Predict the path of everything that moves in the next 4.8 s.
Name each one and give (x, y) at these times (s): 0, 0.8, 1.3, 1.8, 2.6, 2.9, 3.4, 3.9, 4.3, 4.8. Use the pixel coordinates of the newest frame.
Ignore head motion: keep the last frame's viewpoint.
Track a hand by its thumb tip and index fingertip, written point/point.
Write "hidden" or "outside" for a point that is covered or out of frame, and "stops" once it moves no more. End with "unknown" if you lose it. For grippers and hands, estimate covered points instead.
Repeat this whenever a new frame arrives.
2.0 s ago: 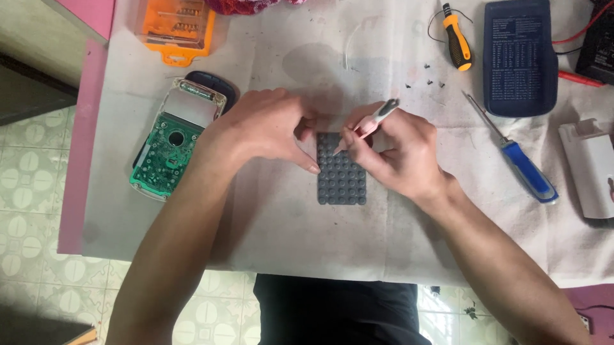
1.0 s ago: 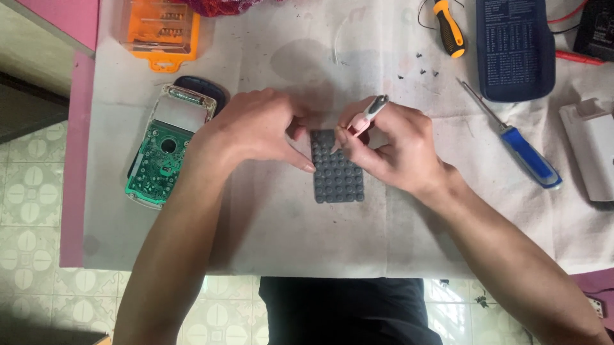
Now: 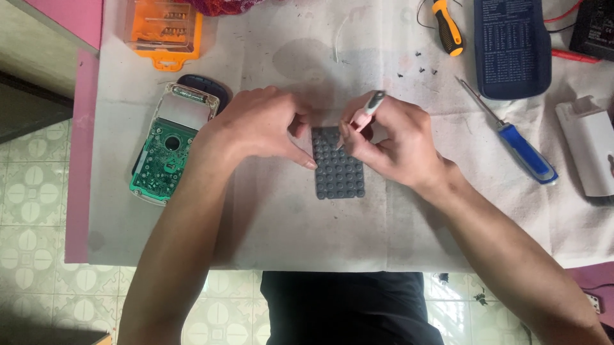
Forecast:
pink and white cleaning pen: (362, 119) (359, 115) (360, 114) (362, 112) (363, 112) (361, 112) (359, 113) (361, 113) (372, 105) (366, 106)
right hand: (339, 125)/(351, 129) (341, 122)/(353, 123) (344, 121)/(357, 123) (343, 120)/(353, 120) (345, 120)/(356, 121) (345, 117)/(357, 121) (344, 120)/(354, 119) (345, 119)/(356, 120) (352, 114)/(365, 115) (353, 117)/(363, 114)

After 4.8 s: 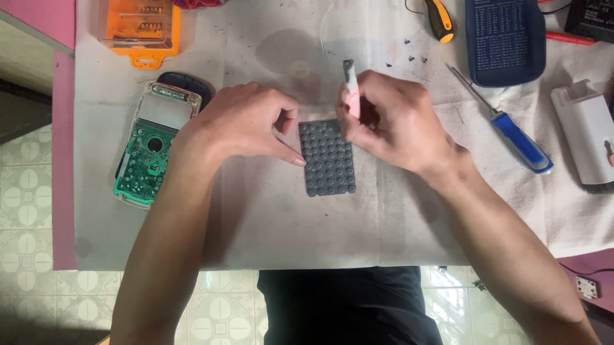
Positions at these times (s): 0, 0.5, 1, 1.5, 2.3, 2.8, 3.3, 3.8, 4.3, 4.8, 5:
pink and white cleaning pen: (351, 100) (351, 99) (353, 99) (356, 101) (361, 100) (359, 99) (357, 102) (353, 105) stops

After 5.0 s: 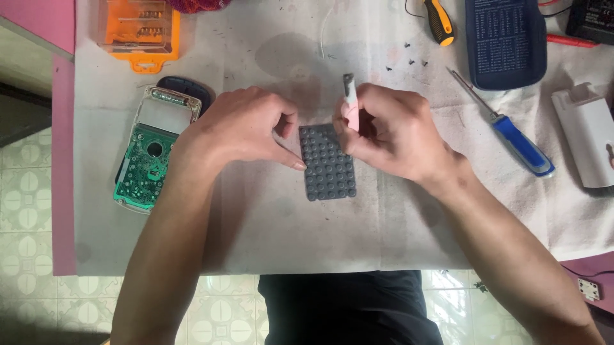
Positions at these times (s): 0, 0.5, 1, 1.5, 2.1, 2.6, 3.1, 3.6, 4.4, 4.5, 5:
right hand: (334, 119)/(347, 121) (337, 124)/(347, 124) (331, 127)/(343, 126) (329, 131)/(341, 129) (332, 130)/(342, 130) (333, 127)/(345, 131) (335, 123)/(351, 124) (330, 133)/(344, 132) (332, 120)/(344, 120) (329, 129)/(345, 129) (327, 122)/(343, 124)

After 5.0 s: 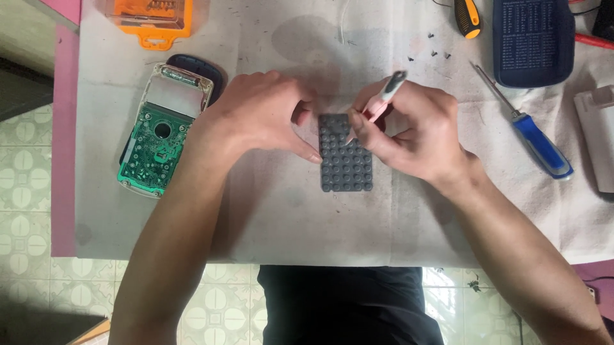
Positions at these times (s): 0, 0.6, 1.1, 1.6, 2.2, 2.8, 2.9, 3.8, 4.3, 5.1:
pink and white cleaning pen: (376, 106) (373, 106) (382, 97) (366, 105) (366, 109) (369, 109) (374, 109) (366, 113) (375, 112) (366, 120)
right hand: (349, 110)/(365, 113) (347, 115)/(358, 119) (359, 105)/(374, 108) (348, 115)/(364, 116) (347, 117)/(362, 120) (346, 112)/(360, 114) (344, 114)/(362, 117) (341, 118)/(358, 124) (346, 116)/(363, 123) (343, 121)/(360, 128)

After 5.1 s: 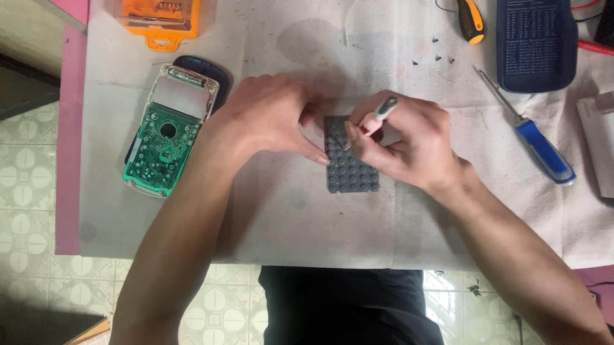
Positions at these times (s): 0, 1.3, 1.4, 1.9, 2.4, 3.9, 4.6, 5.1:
right hand: (347, 123)/(364, 131) (338, 127)/(358, 133) (335, 129)/(357, 136) (340, 125)/(356, 128) stops

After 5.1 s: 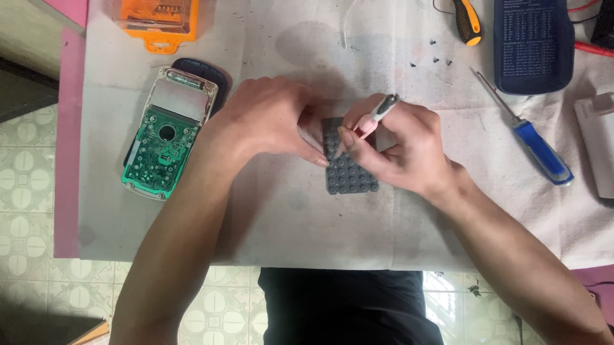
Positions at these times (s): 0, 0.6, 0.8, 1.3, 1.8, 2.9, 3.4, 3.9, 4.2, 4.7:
pink and white cleaning pen: (367, 125) (362, 126) (365, 124) (369, 122) (368, 122) (369, 115) (324, 173) (339, 153) (361, 87) (345, 119)
gray rubber keypad membrane: (350, 155) (349, 156) (350, 156) (349, 155) (349, 155) (349, 157) (325, 211) (319, 207) (325, 165) (329, 164)
left hand: (332, 168)/(304, 130) (329, 169)/(303, 132) (327, 169)/(303, 132) (327, 168)/(302, 134) (329, 169)/(302, 133) (327, 172)/(302, 132) (307, 215)/(288, 190) (289, 163)/(270, 157) (295, 145)/(289, 131) (307, 154)/(293, 137)
right hand: (337, 129)/(360, 137) (340, 128)/(357, 138) (338, 128)/(360, 137) (339, 125)/(360, 132) (335, 124)/(356, 132) (339, 119)/(358, 122) (310, 185)/(321, 177) (320, 164)/(331, 161) (349, 98)/(354, 106) (333, 132)/(345, 137)

